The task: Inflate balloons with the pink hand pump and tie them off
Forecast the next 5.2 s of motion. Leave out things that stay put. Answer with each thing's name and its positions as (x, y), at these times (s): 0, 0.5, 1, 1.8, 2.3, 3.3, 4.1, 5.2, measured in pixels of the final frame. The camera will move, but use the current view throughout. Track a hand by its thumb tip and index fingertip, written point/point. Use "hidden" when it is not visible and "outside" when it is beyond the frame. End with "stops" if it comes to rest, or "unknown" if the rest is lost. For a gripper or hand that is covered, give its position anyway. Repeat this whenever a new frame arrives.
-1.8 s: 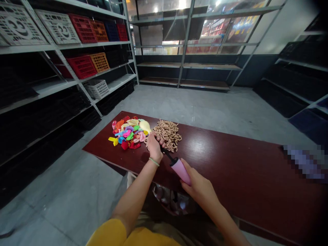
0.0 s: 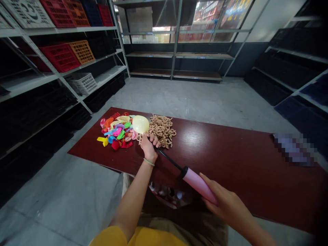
pink hand pump: (191, 177) (175, 166) (166, 159) (183, 175) (166, 160) (179, 172) (181, 173) (179, 176)
pale yellow balloon: (140, 124) (138, 127) (141, 124) (135, 125) (141, 125) (133, 123) (132, 114) (133, 113)
right hand: (208, 196)/(201, 174) (186, 180)/(181, 161) (174, 172)/(173, 155) (200, 192)/(193, 173) (176, 174)/(173, 156) (193, 187)/(187, 170) (197, 191)/(191, 173) (192, 193)/(188, 174)

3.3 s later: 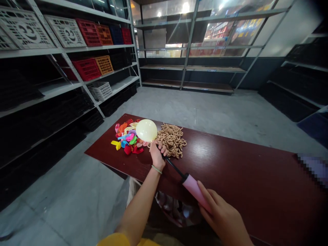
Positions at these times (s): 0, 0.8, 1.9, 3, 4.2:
pink hand pump: (191, 184) (194, 185) (191, 188) (183, 181) (184, 181)
pale yellow balloon: (147, 131) (148, 122) (149, 121) (150, 125) (147, 124)
right hand: (205, 203)/(199, 184) (210, 208)/(204, 187) (204, 210)/(201, 188) (195, 203)/(194, 181) (196, 202)/(194, 180)

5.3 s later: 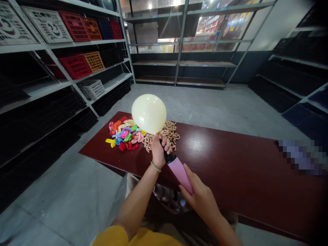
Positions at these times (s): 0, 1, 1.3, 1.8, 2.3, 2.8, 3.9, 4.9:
pink hand pump: (176, 167) (173, 164) (174, 164) (178, 169) (210, 162) (214, 156) (220, 161) (220, 161)
pale yellow balloon: (149, 114) (143, 118) (146, 116) (147, 114) (142, 114) (160, 118) (149, 121) (187, 116)
left hand: (158, 133)/(161, 138) (155, 133)/(158, 139) (158, 134)/(161, 138) (156, 131)/(158, 136) (153, 131)/(155, 136) (160, 138)/(161, 144) (153, 139)/(154, 144) (174, 133)/(170, 141)
right hand: (185, 185)/(186, 166) (182, 179)/(182, 160) (181, 181)/(183, 161) (186, 187)/(186, 167) (217, 176)/(218, 159) (217, 165)/(221, 152) (173, 139)/(171, 137) (203, 137)/(200, 138)

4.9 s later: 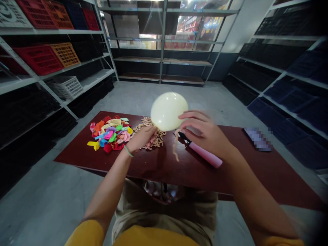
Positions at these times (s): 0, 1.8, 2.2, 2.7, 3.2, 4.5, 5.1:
pale yellow balloon: (169, 111) (186, 99) (167, 113) (170, 120) (172, 123) (158, 117) (158, 117)
short tan cord: (175, 146) (165, 167) (157, 154) (157, 154) (167, 146) (161, 140) (163, 140)
left hand: (159, 128)/(155, 136) (155, 134)/(151, 145) (153, 137)/(149, 144) (156, 141)/(152, 145) (163, 136)/(163, 143) (160, 136)/(163, 137) (161, 136)/(164, 138)

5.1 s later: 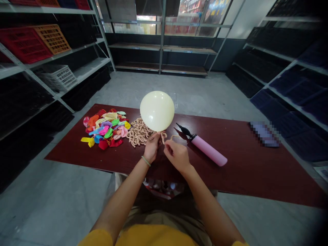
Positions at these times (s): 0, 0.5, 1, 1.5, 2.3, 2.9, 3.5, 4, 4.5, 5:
pale yellow balloon: (157, 111) (160, 111) (161, 113) (157, 113) (162, 115) (158, 114) (169, 118) (162, 129) (166, 151) (167, 152)
short tan cord: (164, 137) (166, 140) (163, 140) (164, 138) (167, 138) (166, 136) (163, 136) (163, 128) (172, 131) (176, 133)
left hand: (161, 133)/(165, 133) (163, 134)/(167, 135) (163, 134)/(164, 137) (164, 135)/(166, 135) (165, 136)/(167, 138) (163, 135)/(165, 136) (163, 137)/(162, 143) (162, 132)/(153, 137) (166, 129)/(164, 131) (172, 132)/(175, 134)
right hand: (167, 147)/(163, 146) (165, 137)/(166, 136) (167, 136)/(167, 138) (165, 139)/(163, 139) (171, 137)/(170, 137) (169, 141)/(167, 142) (167, 141)/(161, 135) (162, 130)/(159, 129) (170, 133)/(170, 135) (171, 133)/(170, 137)

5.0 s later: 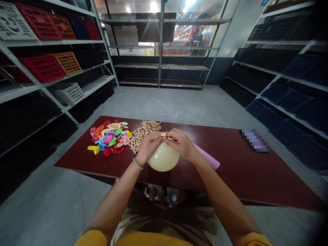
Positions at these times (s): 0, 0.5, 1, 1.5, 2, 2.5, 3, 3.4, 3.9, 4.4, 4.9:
pale yellow balloon: (163, 154) (165, 152) (167, 161) (169, 157) (166, 162) (169, 162) (172, 174) (171, 175) (171, 177) (169, 168) (169, 175)
short tan cord: (170, 138) (168, 140) (168, 138) (166, 139) (161, 144) (170, 142) (168, 146) (166, 144) (165, 144) (161, 146) (163, 149)
left hand: (167, 137)/(169, 139) (163, 137)/(165, 137) (165, 142)/(161, 143) (163, 139)/(158, 141) (159, 138)/(155, 141) (163, 147)/(161, 149) (166, 149)/(167, 149) (168, 145)/(168, 142) (166, 145)/(166, 146) (161, 145)/(159, 143) (162, 147)/(162, 145)
right hand: (166, 139)/(165, 141) (167, 139)/(166, 142) (171, 135)/(170, 136) (167, 142)/(169, 138) (166, 152)/(162, 152) (173, 138)/(173, 140) (169, 139)/(167, 140) (168, 139)/(166, 141) (168, 143)/(165, 137) (167, 150)/(166, 153) (167, 146)/(169, 148)

